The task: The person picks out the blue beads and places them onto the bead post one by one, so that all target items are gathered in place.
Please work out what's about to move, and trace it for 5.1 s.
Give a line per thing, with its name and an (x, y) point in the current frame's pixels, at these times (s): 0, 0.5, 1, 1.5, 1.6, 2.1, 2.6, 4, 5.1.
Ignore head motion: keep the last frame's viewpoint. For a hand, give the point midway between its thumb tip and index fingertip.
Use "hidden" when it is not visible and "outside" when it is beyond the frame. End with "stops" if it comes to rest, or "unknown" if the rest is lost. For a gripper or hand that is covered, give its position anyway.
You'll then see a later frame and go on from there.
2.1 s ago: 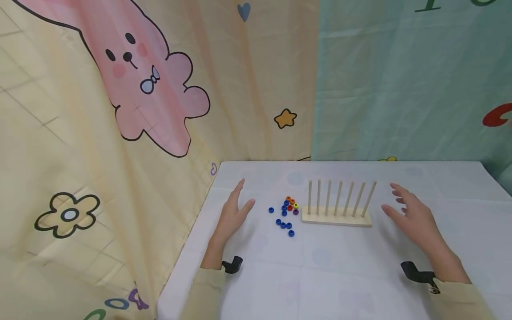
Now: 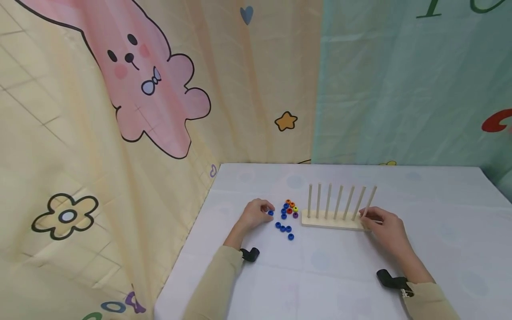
blue bead: (270, 213) (271, 212) (271, 210) (271, 203) (271, 201) (273, 192) (283, 186) (306, 180) (311, 184)
left hand: (272, 216) (272, 215) (272, 212) (272, 204) (272, 202) (275, 193) (285, 186) (308, 181) (313, 185)

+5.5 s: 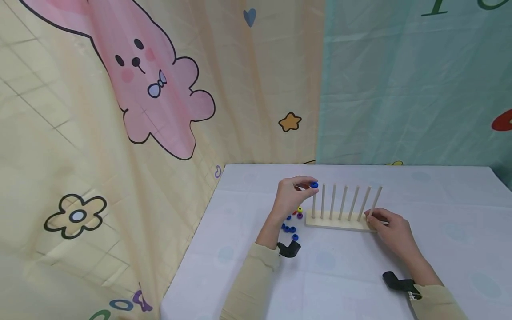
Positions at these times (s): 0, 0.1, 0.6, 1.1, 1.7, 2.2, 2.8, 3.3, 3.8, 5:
blue bead: (314, 185) (314, 185) (314, 185) (314, 185) (315, 185) (315, 186) (314, 194) (314, 196) (314, 201) (313, 212)
left hand: (317, 186) (317, 186) (316, 186) (316, 187) (317, 187) (317, 188) (315, 195) (316, 197) (316, 201) (314, 214)

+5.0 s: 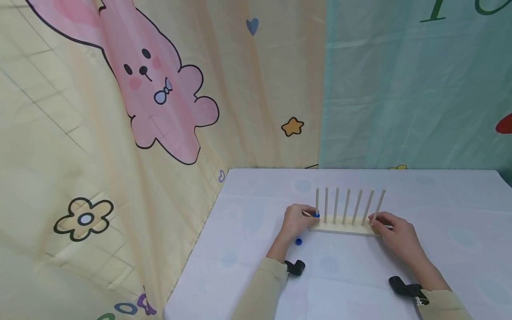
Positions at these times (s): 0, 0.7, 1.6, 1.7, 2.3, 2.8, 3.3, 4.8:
left hand: (318, 218) (318, 220) (318, 220) (318, 219) (309, 215) (302, 229) (299, 240) (302, 246)

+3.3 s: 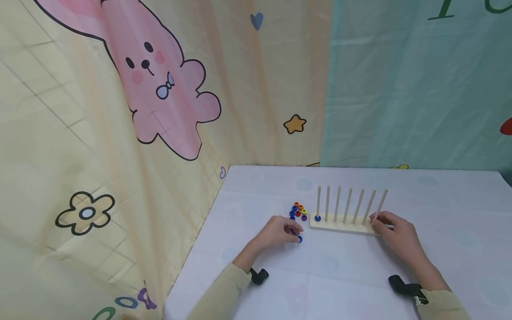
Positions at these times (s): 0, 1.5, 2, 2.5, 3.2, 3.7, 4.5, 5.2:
blue bead: (299, 239) (303, 239) (303, 224) (304, 215) (306, 199) (311, 193) (317, 188) (319, 186)
left hand: (300, 238) (302, 244) (304, 229) (305, 219) (307, 201) (311, 195) (319, 189) (321, 187)

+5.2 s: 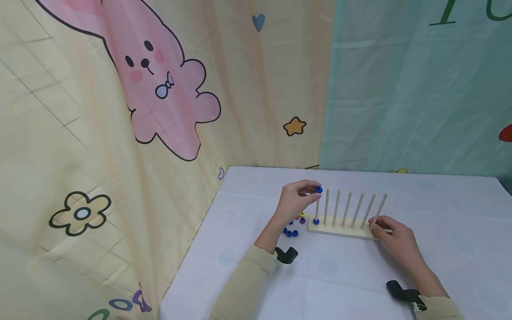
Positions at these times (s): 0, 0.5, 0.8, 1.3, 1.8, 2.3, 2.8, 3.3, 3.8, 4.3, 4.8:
blue bead: (318, 189) (319, 190) (319, 191) (319, 193) (318, 196) (319, 197) (318, 199) (318, 199) (318, 202) stops

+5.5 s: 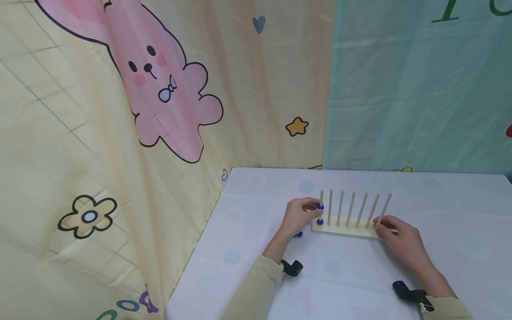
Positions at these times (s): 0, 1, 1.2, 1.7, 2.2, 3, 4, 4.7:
blue bead: (321, 207) (321, 214) (321, 216) stops
left hand: (322, 208) (322, 216) (321, 218) (321, 220) (321, 220) (314, 215) (302, 226) (300, 234)

